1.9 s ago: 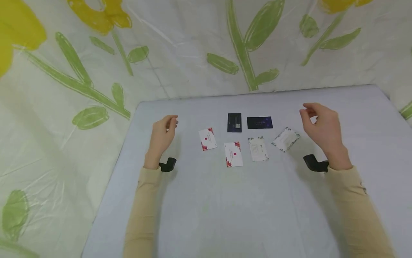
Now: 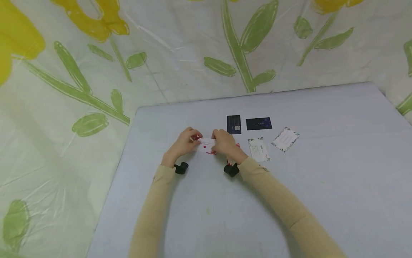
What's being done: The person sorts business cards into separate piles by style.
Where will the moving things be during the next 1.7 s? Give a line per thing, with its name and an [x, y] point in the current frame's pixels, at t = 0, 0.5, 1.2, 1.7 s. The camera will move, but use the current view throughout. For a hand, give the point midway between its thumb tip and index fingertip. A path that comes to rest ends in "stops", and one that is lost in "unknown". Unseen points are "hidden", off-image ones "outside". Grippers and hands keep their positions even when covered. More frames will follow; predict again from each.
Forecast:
left hand: [199, 140] [200, 142] [200, 143] [214, 137]
right hand: [209, 144] [214, 142] [214, 145] [228, 141]

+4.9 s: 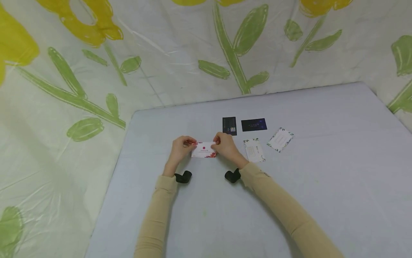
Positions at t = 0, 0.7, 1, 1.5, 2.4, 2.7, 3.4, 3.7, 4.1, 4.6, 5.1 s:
white card with red flowers: [204, 149] [204, 150] [205, 151] [192, 148] stops
white card with green leaves: [254, 150] [254, 150] [254, 150] [254, 150] [254, 151] [253, 152] [238, 145] [232, 148] stops
left hand: [193, 144] [194, 145] [194, 146] [206, 132] [253, 144] [247, 148] [227, 141] [222, 143] [221, 145] [222, 145] [258, 139]
right hand: [210, 144] [211, 145] [211, 146] [231, 126] [253, 157] [256, 159] [245, 140] [240, 142] [238, 143] [239, 144] [278, 124]

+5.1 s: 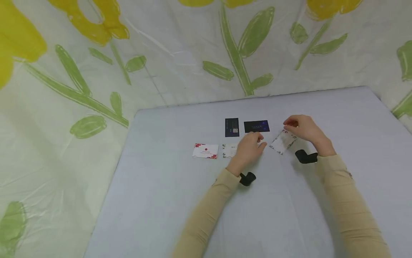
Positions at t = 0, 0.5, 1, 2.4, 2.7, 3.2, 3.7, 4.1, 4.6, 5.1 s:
white card with leafy border: [283, 141] [282, 141] [279, 142] [231, 145] [229, 147] [229, 148] [234, 145] stops
left hand: [261, 141] [275, 146] [271, 147] [223, 141] [222, 144] [222, 146] [225, 143] [242, 125] [246, 127] [248, 126]
right hand: [282, 126] [283, 134] [282, 137] [243, 141] [242, 144] [242, 145] [243, 139] [259, 121] [262, 124] [263, 127]

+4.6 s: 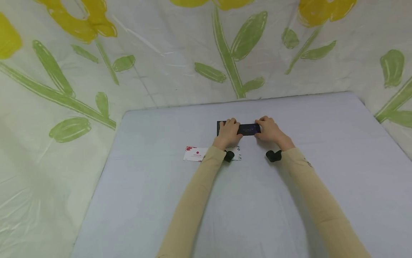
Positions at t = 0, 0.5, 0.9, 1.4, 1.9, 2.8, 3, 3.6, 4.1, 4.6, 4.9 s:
dark card with purple pattern: [249, 129] [250, 130] [252, 131] [257, 144] [261, 150] stops
left hand: [238, 129] [240, 129] [242, 126] [246, 139] [248, 145] [248, 144] [237, 133] [226, 118] [226, 124] [222, 126] [222, 123]
right hand: [253, 127] [255, 130] [259, 126] [264, 137] [267, 143] [264, 143] [257, 138] [221, 134] [224, 134] [229, 137] [234, 129]

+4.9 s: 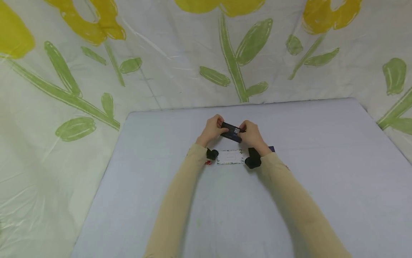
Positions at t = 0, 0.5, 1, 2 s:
dark card with QR code: [231, 132] [253, 136] [264, 150] [263, 153]
left hand: [225, 125] [239, 131] [250, 146] [248, 148]
right hand: [237, 132] [260, 129] [271, 143] [270, 147]

